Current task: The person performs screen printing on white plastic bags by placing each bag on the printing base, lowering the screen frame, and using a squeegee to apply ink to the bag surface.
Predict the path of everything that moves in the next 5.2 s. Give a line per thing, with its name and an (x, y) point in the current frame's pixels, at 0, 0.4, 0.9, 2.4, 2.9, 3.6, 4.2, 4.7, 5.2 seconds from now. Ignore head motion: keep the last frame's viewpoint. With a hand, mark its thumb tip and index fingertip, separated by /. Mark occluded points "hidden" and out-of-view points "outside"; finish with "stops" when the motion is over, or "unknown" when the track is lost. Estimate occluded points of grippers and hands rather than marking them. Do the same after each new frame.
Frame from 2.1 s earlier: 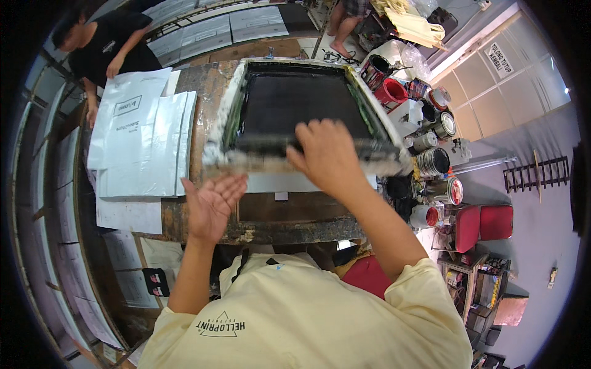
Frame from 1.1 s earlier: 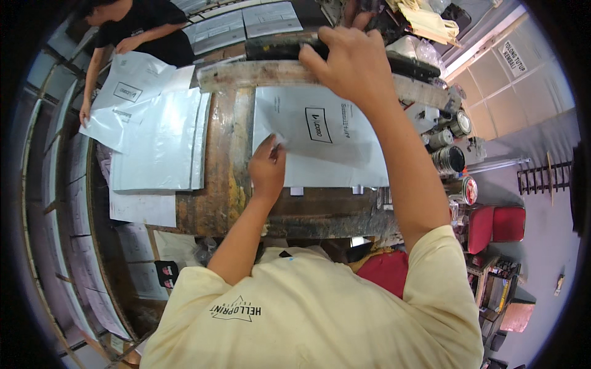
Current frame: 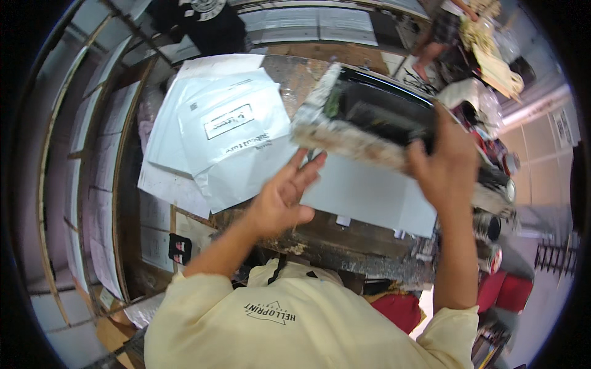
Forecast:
wooden screen printing frame: (392, 129) (378, 158) (373, 161) (417, 114) (418, 120) (415, 128) (420, 119) (388, 92) (388, 101)
ink-stained squeegee: (425, 140) (371, 221) (383, 133) (452, 101) (449, 108) (447, 114) (450, 108) (433, 84) (434, 97)
white plastic bag: (365, 192) (365, 192) (365, 192) (365, 192) (389, 185) (386, 184) (401, 185) (302, 145) (245, 120)
left hand: (296, 189)/(297, 149) (279, 194)/(305, 207) (277, 204)/(303, 217) (341, 232)/(320, 201) (353, 196)/(336, 179) (309, 189)/(306, 187) (326, 165)/(327, 168) (203, 129)/(203, 135) (168, 90)/(156, 88)
right hand: (415, 146)/(432, 115) (353, 228)/(359, 214) (369, 139)/(372, 126) (430, 93)/(445, 86) (421, 98)/(436, 94) (416, 107)/(431, 98) (422, 96)/(436, 92) (438, 93)/(451, 86) (438, 104)/(449, 83)

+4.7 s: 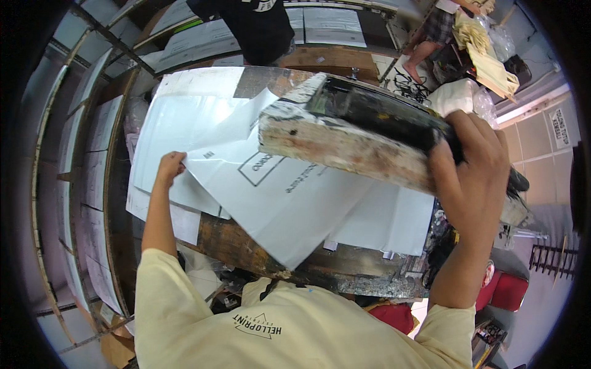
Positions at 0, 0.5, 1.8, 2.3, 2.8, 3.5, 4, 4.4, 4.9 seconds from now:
wooden screen printing frame: (374, 138) (373, 148) (362, 177) (365, 179) (398, 201) (412, 172) (379, 147) (384, 144) (371, 186)
ink-stained squeegee: (429, 129) (430, 145) (376, 129) (371, 191) (423, 204) (448, 154) (432, 141) (431, 138) (364, 240)
white plastic bag: (282, 180) (217, 161) (217, 161) (217, 161) (217, 161) (217, 161) (217, 161) hidden hidden
white plastic bag: (383, 221) (383, 221) (383, 221) (383, 221) (383, 221) (378, 201) (283, 179) (216, 147) (216, 147)
left hand: (184, 152)/(185, 158) (146, 113)/(133, 111) (267, 231)/(291, 238) (263, 234)/(293, 239) (271, 229)/(302, 197) (331, 210)/(324, 194) (192, 183)/(185, 164) (170, 144)/(158, 131) (249, 233)/(288, 235)
right hand: (435, 143)/(451, 130) (433, 156)/(450, 125) (361, 128)/(367, 123) (350, 191)/(359, 183) (393, 198)/(411, 187) (410, 148)/(430, 134) (428, 147)/(444, 134) (437, 153)/(452, 125) (346, 245)/(354, 233)

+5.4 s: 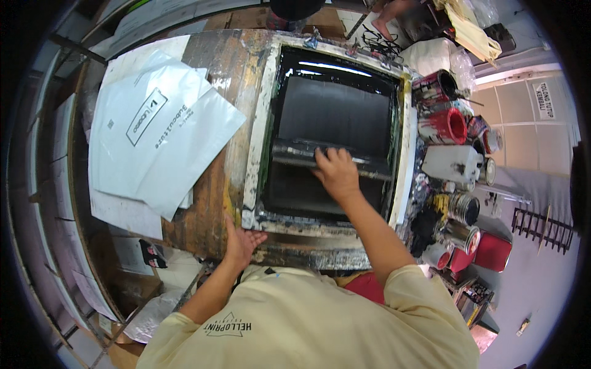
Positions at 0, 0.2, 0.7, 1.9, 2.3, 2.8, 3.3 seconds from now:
wooden screen printing frame: (332, 137) (333, 135) (332, 140) (392, 140) (401, 135) (333, 102) (352, 135)
ink-stained squeegee: (332, 159) (342, 97) (345, 115) (453, 122) (454, 123) (420, 101) (423, 152)
white plastic bag: hidden hidden hidden (339, 162) (340, 167) (211, 140) (160, 138)
left hand: (223, 213)/(256, 218) (225, 214)/(254, 220) (225, 215)/(254, 219) (305, 219)/(281, 192) (260, 194)/(253, 175) (124, 166)/(120, 146) (228, 192)/(223, 142)
right hand: (317, 171)/(318, 150) (327, 106)/(330, 90) (327, 120)/(335, 110) (422, 114)/(443, 83) (414, 112)/(436, 101) (447, 124)/(461, 88) (401, 159)/(439, 105)

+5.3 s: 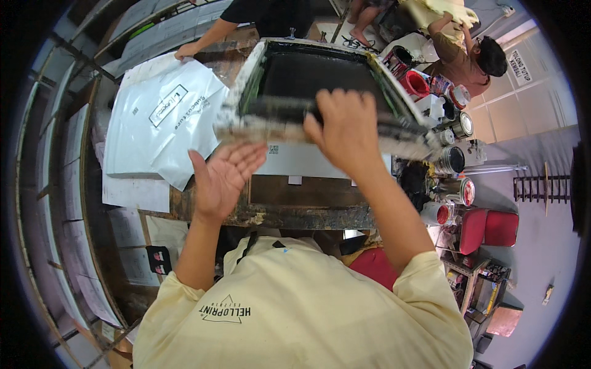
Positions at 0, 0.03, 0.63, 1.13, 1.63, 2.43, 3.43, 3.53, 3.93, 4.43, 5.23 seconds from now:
wooden screen printing frame: (319, 94) (318, 88) (322, 61) (329, 56) (294, 40) (317, 114) (317, 117) (315, 116) (320, 103) (305, 58) (326, 62)
ink-stained squeegee: (332, 113) (339, 102) (347, 40) (353, 38) (332, 24) (321, 174) (324, 73) (322, 92) (332, 151) (348, 42) (357, 49)
white plastic bag: (300, 161) (300, 161) (300, 161) (306, 123) (197, 141) (177, 131) stops
left hand: (191, 150)/(249, 139) (189, 144)/(247, 129) (294, 190)/(268, 166) (233, 151)/(228, 137) (124, 141)/(122, 126) (222, 173)/(258, 181) (232, 182)/(260, 188) (231, 183)/(260, 188) (217, 163)/(250, 160) (294, 197)/(269, 168) (293, 170)/(272, 153)
right hand: (307, 119)/(324, 106) (308, 106)/(327, 94) (321, 34)/(339, 30) (320, 35)/(340, 35) (341, 25)/(351, 13) (303, 180)/(310, 171) (308, 77)/(315, 71) (306, 93)/(314, 86) (310, 153)/(323, 140) (331, 47)/(351, 44) (323, 46)/(343, 43)

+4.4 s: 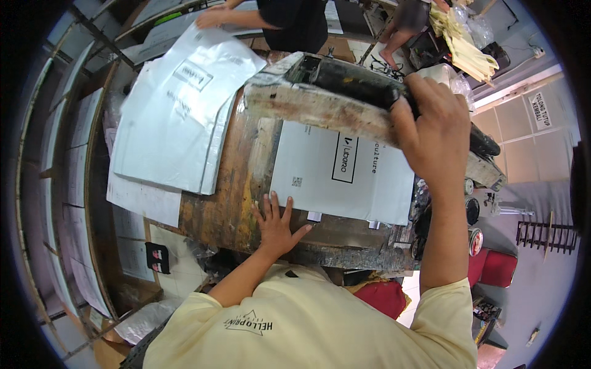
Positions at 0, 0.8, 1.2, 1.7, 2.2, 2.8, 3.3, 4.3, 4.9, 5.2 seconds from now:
wooden screen printing frame: (360, 106) (380, 115) (368, 93) (346, 76) (363, 78) (355, 149) (339, 147) (346, 146) (363, 122) (365, 114)
ink-stained squeegee: (411, 100) (417, 107) (415, 87) (401, 68) (412, 68) (355, 198) (340, 184) (346, 188) (406, 112) (409, 102)
white plastic bag: (342, 171) (345, 172) (347, 161) (230, 152) (198, 93) stops
left hand: (309, 229)/(287, 196) (313, 203)/(293, 182) (280, 177)/(275, 165) (148, 142)/(145, 127) (294, 200)/(290, 166) (222, 201)/(267, 199) (241, 201)/(268, 211) (239, 201)/(269, 207) (309, 220)/(285, 188) (316, 222)/(291, 193)
right hand: (393, 102)/(412, 101) (383, 98)/(401, 94) (396, 85)/(414, 86) (413, 77)/(420, 60) (405, 67)/(417, 53) (336, 201)/(344, 186) (324, 192)/(327, 175) (326, 190)/(335, 179) (380, 107)/(398, 99) (386, 96)/(401, 82)

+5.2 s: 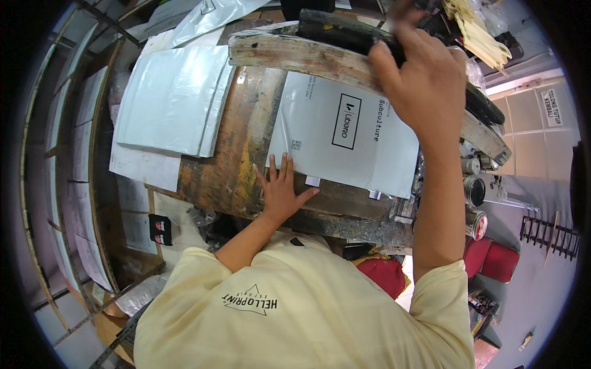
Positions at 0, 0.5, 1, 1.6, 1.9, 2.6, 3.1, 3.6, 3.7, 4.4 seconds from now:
wooden screen printing frame: (360, 65) (376, 42) (346, 34) (353, 100) (347, 111) (346, 116) (348, 111) (375, 75) (372, 68) (381, 51)
ink-stained squeegee: (406, 54) (418, 32) (398, 35) (361, 150) (342, 180) (361, 61) (350, 147) (412, 75) (413, 63) (425, 41)
white plastic bag: (344, 134) (335, 117) (222, 105) (197, 92) stops
white plastic bag: hidden hidden (345, 140) (345, 140) (345, 140) (345, 140) (345, 140) (345, 140) (345, 140) (355, 122)
left hand: (316, 188)/(291, 157) (260, 134)/(251, 115) (149, 122)/(144, 101) (224, 154)/(269, 144) (242, 155)/(276, 168) (253, 174)/(270, 182) (246, 167)/(273, 174) (306, 163)/(286, 125) (309, 180)/(290, 144) (303, 135)/(301, 121)
right hand: (380, 45)/(398, 36) (387, 22)/(408, 27) (404, 45)/(415, 34) (341, 148)/(354, 130) (321, 187)/(327, 173) (344, 62)/(350, 57) (329, 148)/(338, 137) (374, 67)/(396, 67) (380, 59)/(402, 59) (389, 30)/(408, 34)

